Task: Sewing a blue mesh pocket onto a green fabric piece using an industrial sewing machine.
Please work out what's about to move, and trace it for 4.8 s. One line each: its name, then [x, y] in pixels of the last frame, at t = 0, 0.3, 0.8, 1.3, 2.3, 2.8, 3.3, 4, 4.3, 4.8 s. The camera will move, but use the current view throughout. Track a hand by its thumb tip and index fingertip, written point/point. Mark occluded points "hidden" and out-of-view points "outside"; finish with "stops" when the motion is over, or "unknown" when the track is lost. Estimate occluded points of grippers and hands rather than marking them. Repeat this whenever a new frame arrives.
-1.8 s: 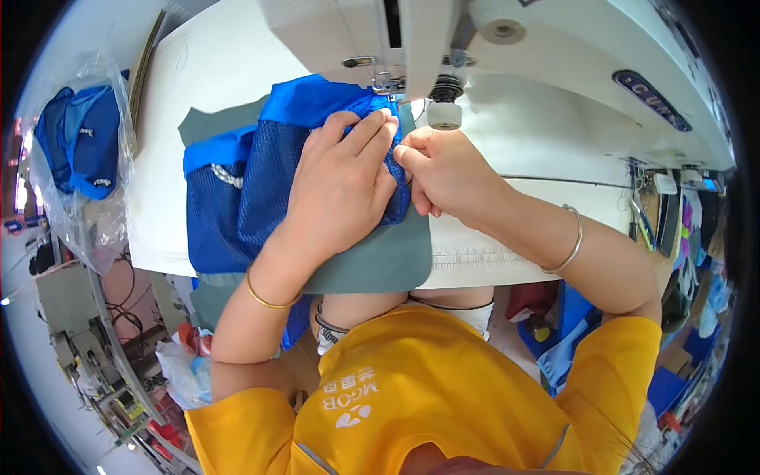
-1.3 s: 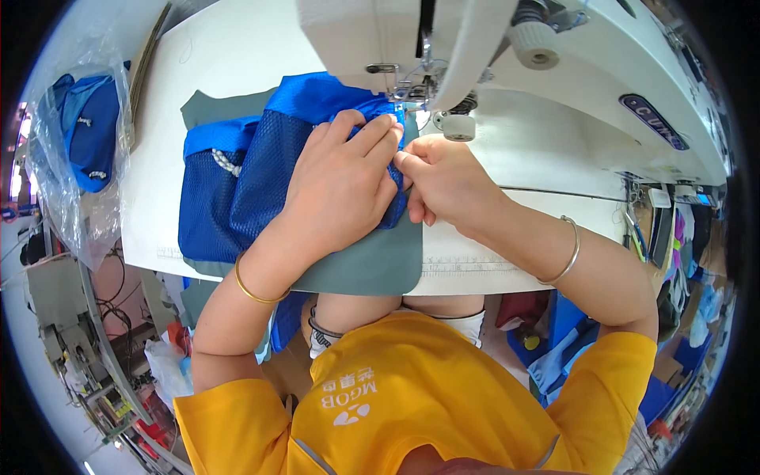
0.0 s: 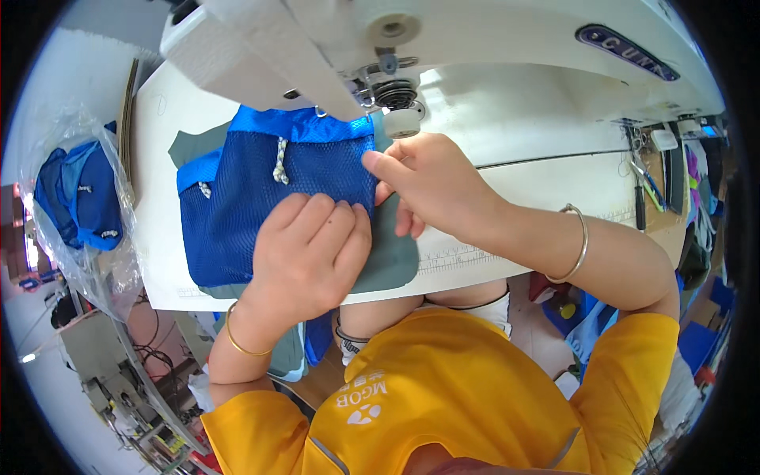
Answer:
large blue mesh drawstring pocket: [299, 192] [308, 197] [306, 189] [303, 193] [300, 184] [297, 166] [296, 161] [298, 169] [296, 228] [300, 259]
green fabric panel with small pocket: [294, 204] [297, 203] [298, 202] [296, 200] [284, 201] [281, 188] [283, 182] [287, 186] [279, 243] [284, 268]
left hand: [351, 239]/[358, 209] [363, 183]/[364, 165] [343, 161]/[367, 131] [345, 179]/[364, 143] [356, 182]/[371, 144] [357, 166]/[366, 131] [352, 153]/[363, 121] [343, 149]/[361, 120] [356, 230]/[361, 199] [365, 250]/[349, 223]
right hand: [371, 164]/[381, 190] [369, 176]/[381, 196] [370, 178]/[383, 196] [364, 180]/[381, 210] [394, 231]/[386, 194] [392, 210]/[383, 172] [390, 196]/[382, 162] [383, 204]/[376, 163] [387, 285]/[378, 243] [390, 275]/[386, 258]

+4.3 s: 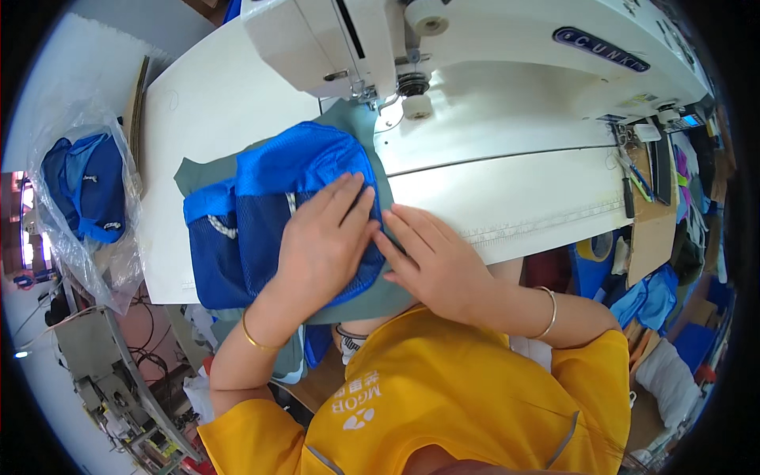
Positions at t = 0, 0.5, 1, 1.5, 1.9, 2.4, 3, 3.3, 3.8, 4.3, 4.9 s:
large blue mesh drawstring pocket: [306, 216] [311, 246] [304, 246] [288, 241] [289, 241] [302, 245] [310, 239] [313, 215] [314, 205] [315, 185] [320, 208]
green fabric panel with small pocket: [290, 230] [295, 255] [302, 250] [314, 252] [312, 250] [307, 243] [300, 238] [303, 225] [301, 211] [304, 195] [303, 214]
left hand: [364, 219]/[369, 188] [372, 238]/[359, 211] [355, 229]/[353, 210] [335, 209]/[335, 203] [335, 211]/[337, 204] [352, 218]/[351, 204] [357, 215]/[370, 185] [364, 184]/[375, 154] [370, 178]/[377, 151] [368, 150]/[372, 130] [380, 197]/[384, 164]
right hand: [393, 273]/[385, 231] [396, 261]/[393, 244] [402, 258]/[389, 230] [399, 261]/[388, 227] [400, 261]/[388, 225] [395, 253]/[385, 222] [397, 195]/[388, 165] [397, 168]/[393, 137] [400, 155]/[401, 122] [401, 127]/[408, 94] [409, 159]/[405, 152]

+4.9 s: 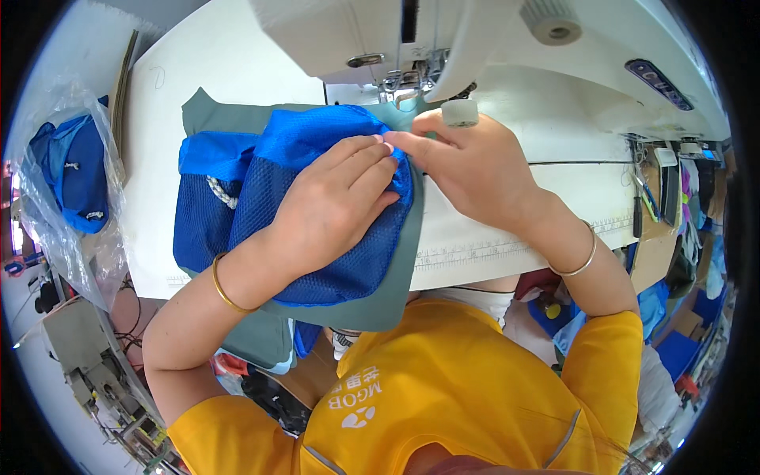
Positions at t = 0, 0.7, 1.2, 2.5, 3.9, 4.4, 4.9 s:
large blue mesh drawstring pocket: [321, 208] [321, 212] [314, 203] [313, 206] [330, 213] [324, 214] [321, 249]
left hand: [388, 198]/[397, 163] [389, 197]/[397, 155] [376, 192]/[375, 153] unknown
right hand: [424, 158]/[420, 150] [418, 158]/[421, 156] [480, 235]/[484, 239] [403, 171]/[399, 168] [450, 168]/[462, 175] [459, 254]/[474, 247] [426, 215]/[419, 173]

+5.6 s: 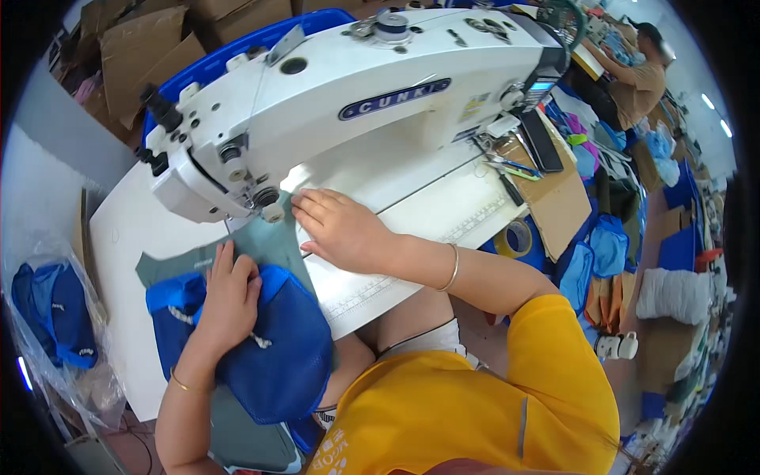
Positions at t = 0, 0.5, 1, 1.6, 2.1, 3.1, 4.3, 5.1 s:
large blue mesh drawstring pocket: [275, 347] [283, 349] [291, 356] [310, 355] [318, 338] [300, 334] [335, 397] [332, 400]
left hand: [259, 280]/[256, 270] [263, 287]/[261, 281] [277, 292]/[273, 287] [291, 291]/[286, 283] [288, 274]/[282, 265] [267, 285]/[261, 281] [297, 401]/[286, 393] [314, 397]/[274, 399]
right hand: [305, 249]/[297, 208] [342, 270]/[341, 256] [327, 270]/[337, 267] [329, 282]/[317, 255] [289, 225]/[281, 195] [378, 305]/[359, 278] [357, 384]/[333, 369] [366, 396]/[360, 382]

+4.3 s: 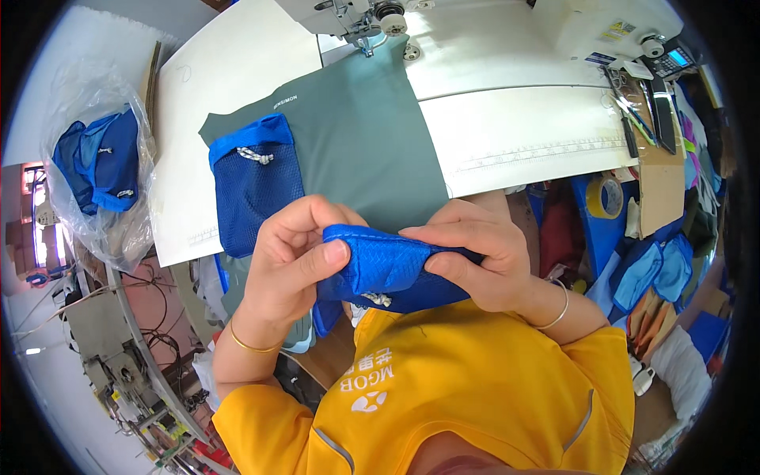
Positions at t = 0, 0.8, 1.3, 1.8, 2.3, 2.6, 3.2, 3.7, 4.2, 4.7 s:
large blue mesh drawstring pocket: [394, 271] [387, 276] [397, 271] [393, 279] [393, 276] [392, 280] [390, 281] [392, 271] [326, 181] [338, 176]
green fabric panel with small pocket: [332, 154] [332, 154] [332, 154] [332, 154] [332, 154] [332, 154] [332, 154] [332, 154] [332, 154] [315, 160]
left hand: [348, 260]/[337, 247] [371, 261]/[318, 251] [371, 256]/[351, 226] [367, 269]/[373, 249] [357, 265]/[356, 235] [351, 268]/[351, 244] [364, 256]/[370, 248] [359, 241]/[368, 240] [351, 77]/[343, 87] [363, 97]/[358, 93]
right hand: [424, 265]/[405, 235] [424, 286]/[423, 267] [419, 273]/[423, 253] [429, 289]/[436, 272] [430, 285]/[436, 272] [426, 288]/[430, 277] [415, 292]/[419, 277] [418, 279]/[420, 263] [369, 141]/[371, 141] [390, 135]/[392, 122]

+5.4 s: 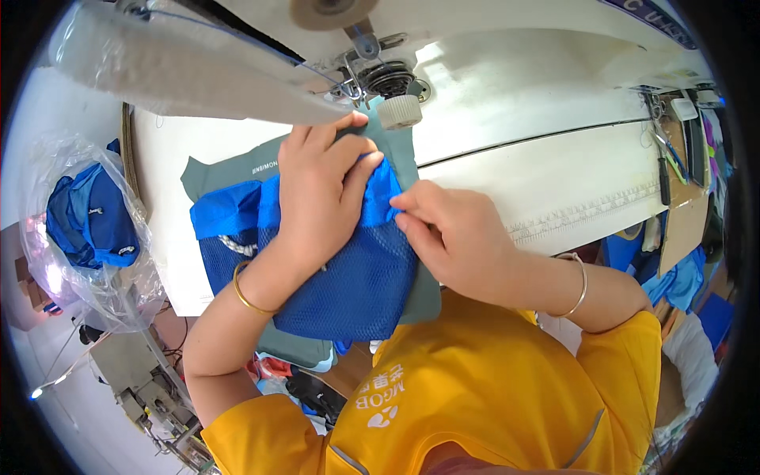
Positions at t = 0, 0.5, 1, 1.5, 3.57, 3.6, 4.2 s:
large blue mesh drawstring pocket: [342, 252] [334, 250] [330, 241] [330, 239] [318, 209] [318, 208] [320, 195]
green fabric panel with small pocket: [313, 228] [311, 225] [311, 220] [311, 220] [300, 214] [300, 213] [296, 205]
left hand: [369, 157]/[364, 145] [365, 158]/[362, 149] [370, 151]/[366, 143] [368, 145]/[362, 140] [365, 155]/[366, 134] [363, 153]/[365, 132] [355, 140]/[358, 116]
right hand: [405, 216]/[402, 203] [408, 239]/[392, 213] [396, 222]/[400, 219] [399, 215]/[409, 220] [404, 142]/[396, 109] [405, 139]/[398, 108] [406, 119]/[411, 97]

